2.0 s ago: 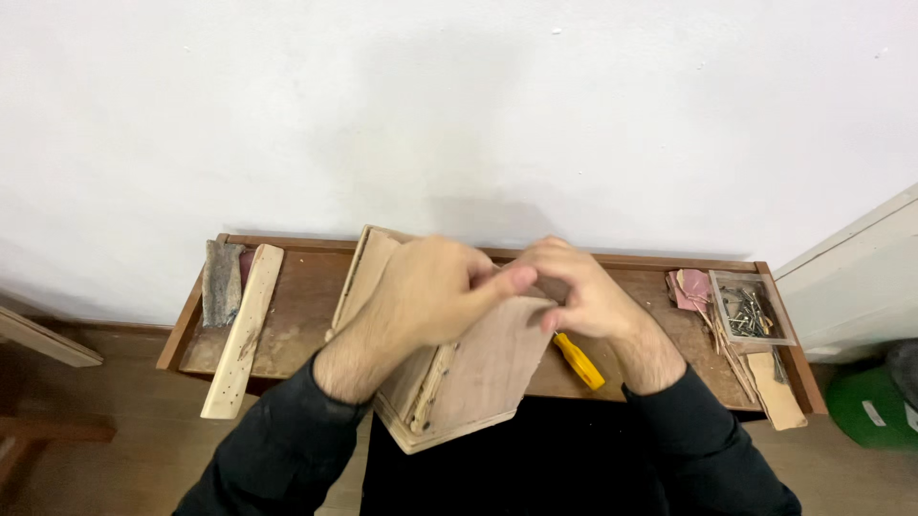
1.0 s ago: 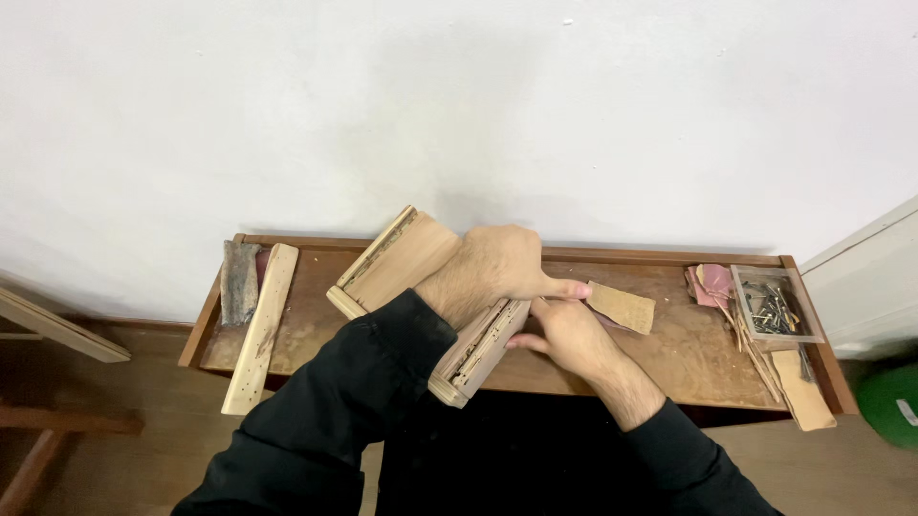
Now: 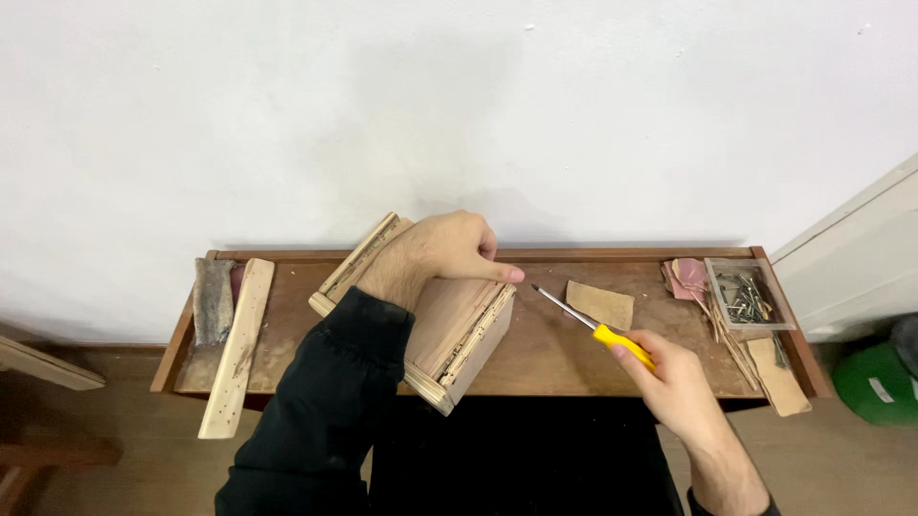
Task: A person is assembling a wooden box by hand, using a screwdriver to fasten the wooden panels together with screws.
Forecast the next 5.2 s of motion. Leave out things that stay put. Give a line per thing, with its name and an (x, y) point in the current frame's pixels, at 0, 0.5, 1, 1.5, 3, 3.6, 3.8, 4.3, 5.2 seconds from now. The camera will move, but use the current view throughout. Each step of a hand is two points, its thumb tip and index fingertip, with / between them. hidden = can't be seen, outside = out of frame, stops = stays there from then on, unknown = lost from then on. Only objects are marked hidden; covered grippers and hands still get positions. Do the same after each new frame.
yellow-handled screwdriver: (600, 331) (599, 346) (599, 330) (598, 294) stops
small metal screw: hidden (519, 297) (518, 287) (514, 265) stops
left hand: (524, 273)/(471, 271) (514, 259)/(469, 269) (516, 242)/(471, 264) (501, 226)/(476, 239) stops
right hand: (620, 350)/(617, 350) (624, 360)/(610, 364) (612, 353)/(628, 320) (617, 315)/(622, 292) (623, 311)/(626, 294) (615, 308)/(621, 280) (622, 304)/(624, 289) (617, 307)/(619, 295) (623, 284)/(606, 298)

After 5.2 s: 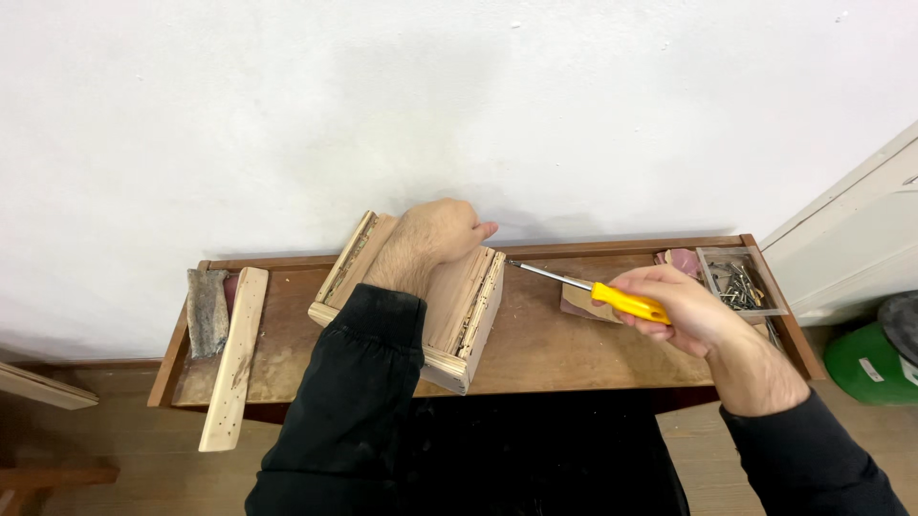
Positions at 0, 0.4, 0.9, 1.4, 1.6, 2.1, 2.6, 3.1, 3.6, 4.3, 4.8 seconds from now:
yellow-handled screwdriver: (597, 290) (599, 286) (598, 291) (600, 289) (600, 290) (602, 288) (605, 285) stops
left hand: (493, 222)/(471, 237) (494, 223)/(472, 238) (493, 224)/(462, 248) (494, 224)/(462, 248) (501, 222)/(469, 248) (501, 264)/(510, 268) (501, 263)/(503, 267) (498, 261)/(481, 261) (502, 257)/(503, 263) (509, 259)/(502, 267) (507, 261)/(520, 258)
right hand: (616, 279)/(600, 294) (617, 293)/(610, 279) (622, 291)/(613, 292) (611, 293)/(620, 289) (593, 320)/(626, 276) (646, 293)/(630, 282) (624, 307)/(625, 270) (627, 301)/(635, 254) (632, 298)/(634, 274) (632, 301)/(632, 253) (634, 300)/(629, 260)

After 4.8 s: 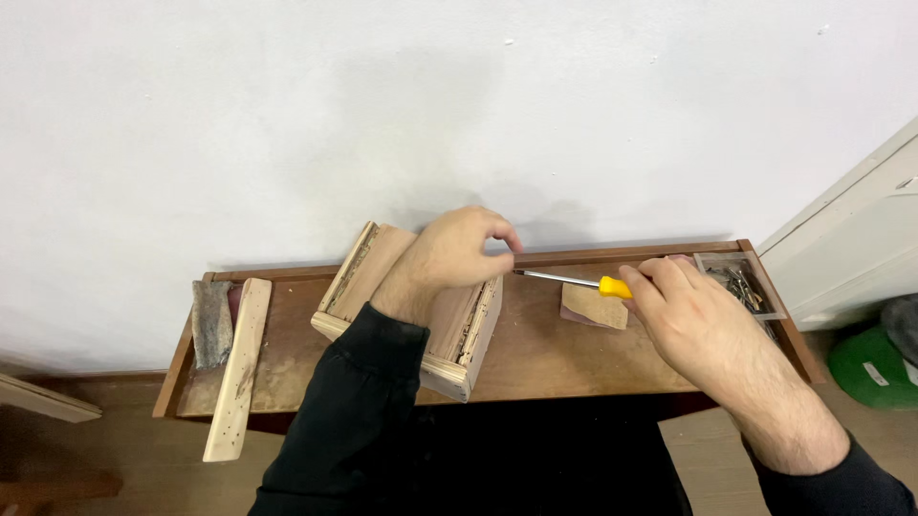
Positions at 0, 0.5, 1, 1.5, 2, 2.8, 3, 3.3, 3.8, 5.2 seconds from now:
yellow-handled screwdriver: (605, 285) (607, 285) (579, 333) (566, 335) (565, 333) (565, 333) (565, 333) (567, 336) (595, 323) (582, 317)
small metal screw: (514, 271) (518, 269) (520, 268) (534, 277) (529, 282) hidden hidden hidden hidden hidden
left hand: (506, 268)/(519, 264) (513, 266)/(519, 269) (516, 272)/(514, 268) (529, 284)/(531, 275) (526, 293)/(536, 271) (505, 230)/(468, 258) (506, 236)/(474, 255) (511, 262)/(469, 264) stops
right hand: (632, 304)/(626, 264) (654, 293)/(625, 277) (590, 349)/(594, 330) (562, 342)/(572, 320) (533, 285)/(533, 288) (740, 277)/(754, 278) (657, 322)/(662, 307) (574, 364)/(577, 336) (602, 332)/(598, 325) (587, 335)/(583, 319)

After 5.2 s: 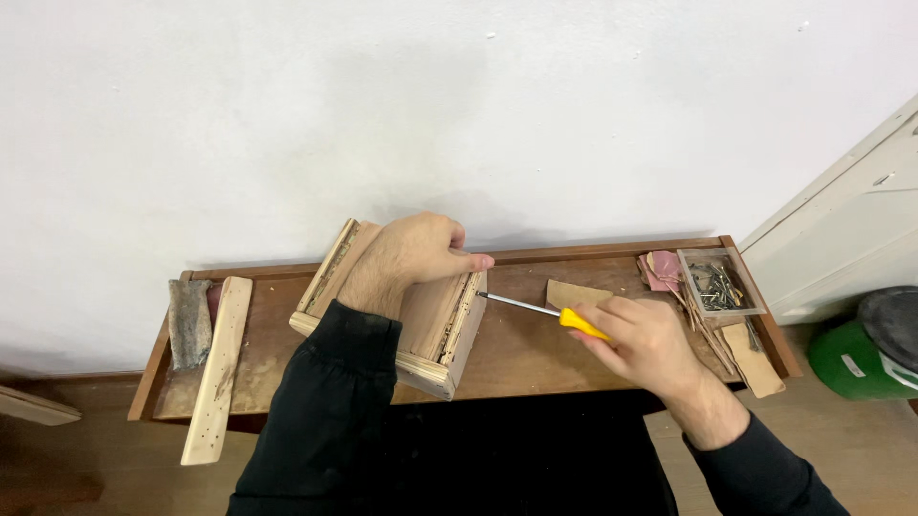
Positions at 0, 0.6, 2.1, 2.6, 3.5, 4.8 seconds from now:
right hand: (572, 333)/(568, 317) (583, 333)/(573, 309) (572, 326)/(575, 305) (577, 326)/(578, 311) (582, 327)/(581, 303) (593, 335)/(589, 311)

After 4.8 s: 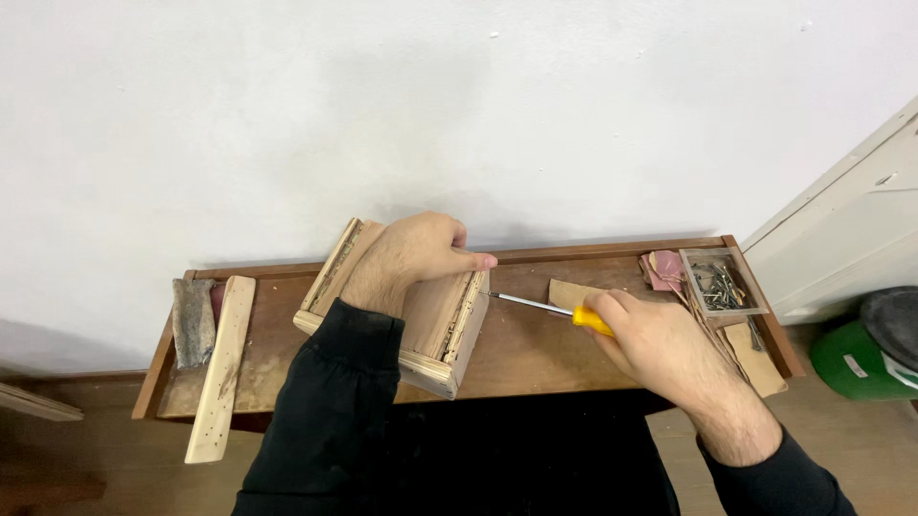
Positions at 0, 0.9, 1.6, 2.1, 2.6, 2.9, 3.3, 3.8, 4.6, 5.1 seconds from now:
yellow-handled screwdriver: (578, 315) (579, 315) (579, 315) (582, 316) (582, 312) (582, 318) (583, 316) (584, 318) (545, 324) (546, 325)
right hand: (595, 334)/(591, 311) (590, 329)/(595, 310) (587, 328)/(589, 307) (587, 332)/(584, 302) (587, 322)/(590, 317) (586, 335)/(588, 309) (587, 333)/(588, 307) (590, 334)/(593, 313) (523, 314)/(531, 291) (506, 305)/(504, 299)

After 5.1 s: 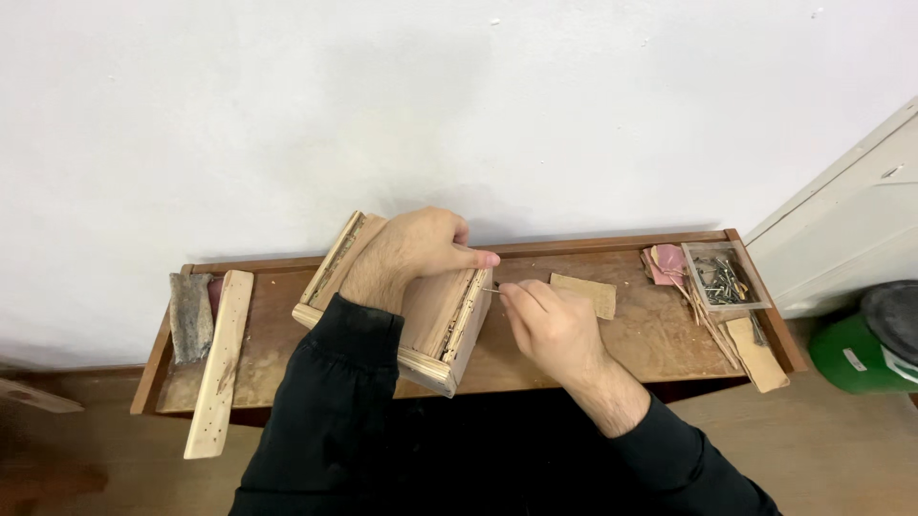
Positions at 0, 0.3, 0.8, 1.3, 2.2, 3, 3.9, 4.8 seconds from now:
yellow-handled screwdriver: (547, 321) (548, 322) (548, 322) (546, 323) (562, 343) (557, 351) (562, 344) (558, 353)
small metal screw: (492, 290) (571, 268) hidden hidden hidden hidden hidden hidden
right hand: (507, 301)/(505, 295) (586, 279)/(581, 272) (710, 290)/(713, 284) (564, 351)/(571, 333) (593, 347)/(583, 352) (583, 345)/(604, 384) (572, 375)/(593, 311) (607, 363)/(579, 358)

